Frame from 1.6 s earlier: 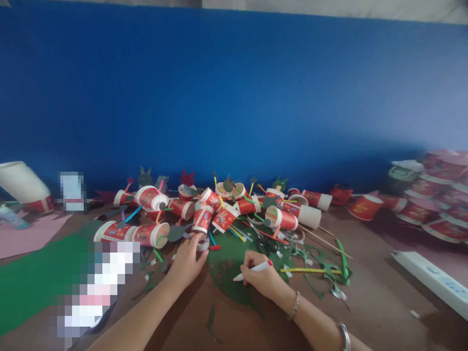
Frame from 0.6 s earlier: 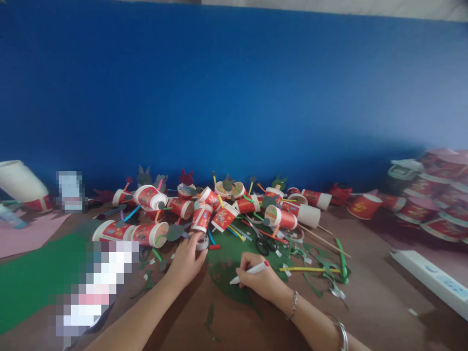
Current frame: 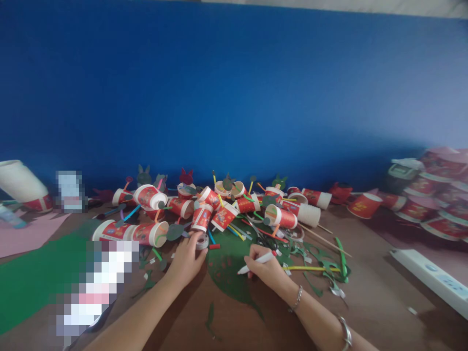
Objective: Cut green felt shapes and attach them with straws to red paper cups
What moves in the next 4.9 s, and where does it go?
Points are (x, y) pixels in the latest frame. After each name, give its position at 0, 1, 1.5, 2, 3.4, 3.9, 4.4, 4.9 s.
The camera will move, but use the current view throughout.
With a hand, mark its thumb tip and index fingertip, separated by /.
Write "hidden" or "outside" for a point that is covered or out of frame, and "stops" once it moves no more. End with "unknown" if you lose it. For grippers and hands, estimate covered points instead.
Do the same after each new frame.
white marker with red end: (257, 262) (254, 265) (257, 262) (258, 263) (253, 258) (256, 262) (254, 266) (249, 270)
right hand: (245, 259)/(253, 265) (243, 262)/(251, 268) (247, 260)/(252, 265) (249, 263)/(253, 266) (242, 249)/(245, 259) (242, 258)/(250, 265) (241, 262)/(248, 267) (237, 266)/(244, 271)

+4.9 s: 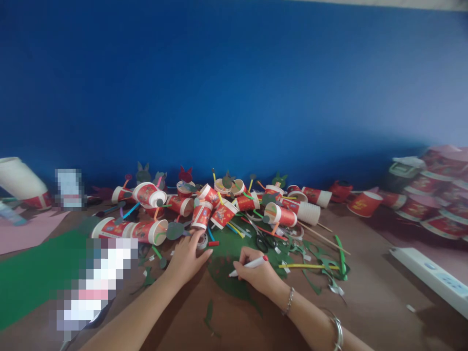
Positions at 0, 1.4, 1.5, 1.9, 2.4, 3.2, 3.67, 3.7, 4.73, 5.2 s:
white marker with red end: (248, 267) (249, 266) (249, 266) (248, 267) (248, 267) (255, 261) stops
right hand: (236, 264)/(243, 268) (238, 263)/(244, 269) (238, 264)/(245, 270) (237, 265)/(243, 270) (237, 264)/(243, 270) (244, 259)/(250, 263) stops

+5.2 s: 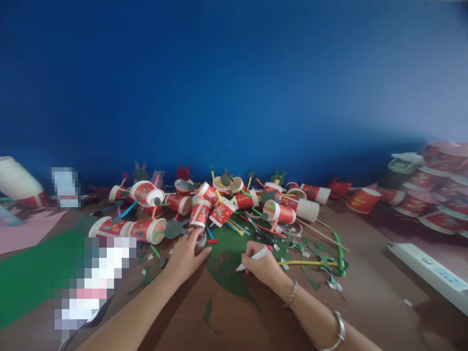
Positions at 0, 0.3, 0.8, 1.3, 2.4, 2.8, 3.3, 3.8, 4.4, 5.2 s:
right hand: (244, 258)/(250, 261) (244, 258)/(249, 262) (243, 257)/(249, 262) (241, 250)/(250, 258) (241, 254)/(249, 260) (243, 253)/(250, 259) (244, 254)/(251, 258) (243, 246)/(250, 256) (234, 257)/(242, 263) (233, 256)/(241, 261)

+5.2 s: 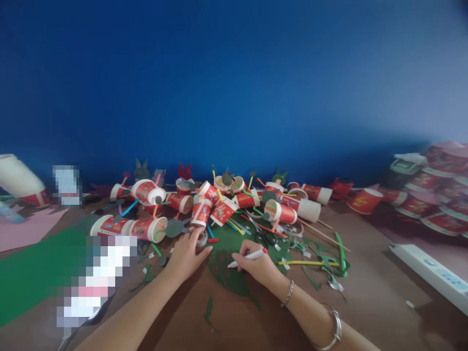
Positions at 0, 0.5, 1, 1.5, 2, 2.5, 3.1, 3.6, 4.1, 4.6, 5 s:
white marker with red end: (247, 258) (247, 259) (248, 256) (254, 265) stops
right hand: (234, 255)/(242, 261) (232, 256)/(241, 262) (233, 251)/(236, 258) (240, 264)/(249, 268) stops

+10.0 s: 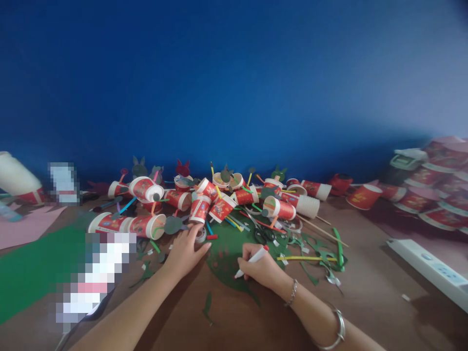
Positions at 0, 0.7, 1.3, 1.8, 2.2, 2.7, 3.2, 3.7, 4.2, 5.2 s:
white marker with red end: (252, 262) (252, 261) (252, 261) (253, 258) (253, 255) (251, 260) (251, 260) (251, 260) (260, 246) (256, 249)
right hand: (239, 262)/(246, 265) (239, 261)/(247, 264) (240, 261)/(247, 264) (238, 254)/(248, 262) (239, 252)/(248, 258) (239, 260)/(247, 265) (238, 260)/(247, 264) (239, 260)/(247, 264) (244, 241)/(252, 248) (244, 249)/(251, 252)

